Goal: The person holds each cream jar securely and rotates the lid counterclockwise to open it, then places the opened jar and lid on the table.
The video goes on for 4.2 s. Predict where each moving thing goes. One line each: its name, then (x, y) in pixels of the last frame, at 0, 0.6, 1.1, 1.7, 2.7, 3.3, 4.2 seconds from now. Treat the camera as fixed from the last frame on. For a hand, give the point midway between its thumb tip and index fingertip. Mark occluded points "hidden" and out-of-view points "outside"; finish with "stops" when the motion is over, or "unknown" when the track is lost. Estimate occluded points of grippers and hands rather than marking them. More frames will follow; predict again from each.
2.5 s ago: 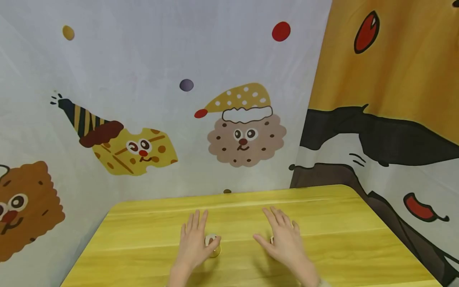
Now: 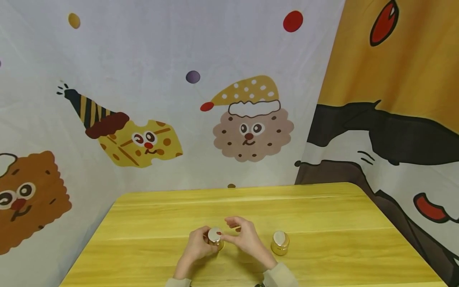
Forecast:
gold cream jar: (215, 241) (219, 235) (223, 229) (229, 226) (240, 228) (241, 230) (241, 232)
gold jar lid with white lining: (214, 234) (218, 229) (222, 222) (230, 217) (243, 218) (243, 221) (244, 221)
left hand: (218, 244) (222, 238) (225, 232) (233, 227) (244, 229) (245, 233) (246, 235)
right hand: (223, 230) (228, 225) (233, 220) (236, 216) (240, 218) (240, 223) (241, 223)

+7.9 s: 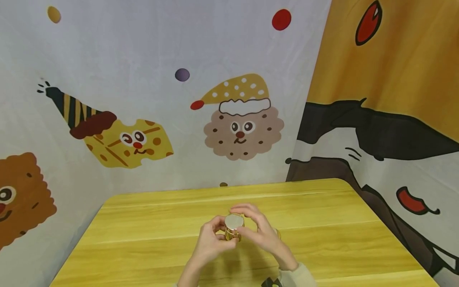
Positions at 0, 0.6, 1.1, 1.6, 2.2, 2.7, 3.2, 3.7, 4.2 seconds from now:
gold cream jar: (232, 233) (232, 233) (232, 233) (233, 233) (233, 232) (230, 231) (220, 230) (209, 231) (204, 232)
gold jar lid with white lining: (234, 222) (234, 222) (234, 221) (235, 221) (235, 221) (238, 220) (246, 218) (263, 216) (277, 218)
left hand: (236, 234) (237, 234) (236, 233) (237, 234) (237, 235) (233, 235) (222, 234) (211, 235) (206, 237)
right hand: (234, 220) (234, 222) (235, 222) (234, 223) (235, 222) (238, 220) (247, 218) (263, 216) (279, 220)

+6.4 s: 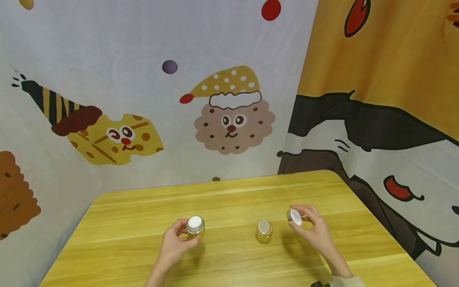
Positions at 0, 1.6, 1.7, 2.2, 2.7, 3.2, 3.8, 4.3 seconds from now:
gold cream jar: (196, 227) (195, 227) (195, 227) (195, 228) (194, 229) (194, 230) (193, 234) (194, 237)
gold jar lid with white lining: (294, 217) (288, 230) (287, 230) (286, 236) stops
left hand: (198, 233) (198, 233) (198, 233) (197, 233) (197, 234) (197, 235) (195, 240) (197, 244)
right hand: (292, 217) (284, 231) (284, 232) (284, 238) (284, 243) stops

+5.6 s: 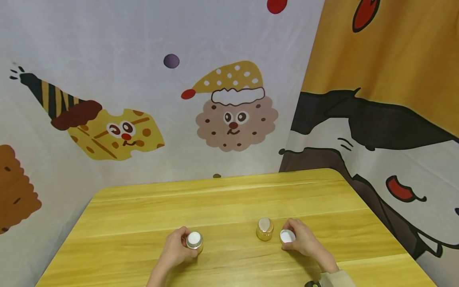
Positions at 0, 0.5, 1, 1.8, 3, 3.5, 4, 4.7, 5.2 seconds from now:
left hand: (196, 248) (195, 249) (195, 250) (201, 239) (241, 229) (251, 228) (261, 232) (265, 234) (265, 234)

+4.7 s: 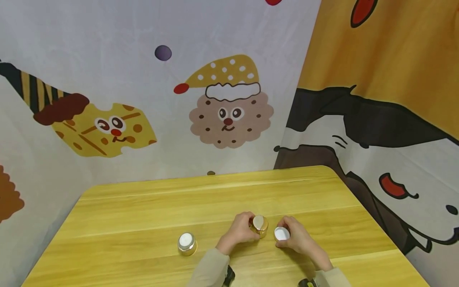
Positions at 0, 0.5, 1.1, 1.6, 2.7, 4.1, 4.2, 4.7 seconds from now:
gold cream jar: (259, 226) (258, 226) (254, 221) (243, 211) (230, 198) stops
left hand: (259, 232) (260, 232) (255, 228) (245, 218) (232, 203) stops
right hand: (279, 238) (279, 238) (279, 238) (278, 238) (278, 238) (265, 208) (262, 207) (248, 200)

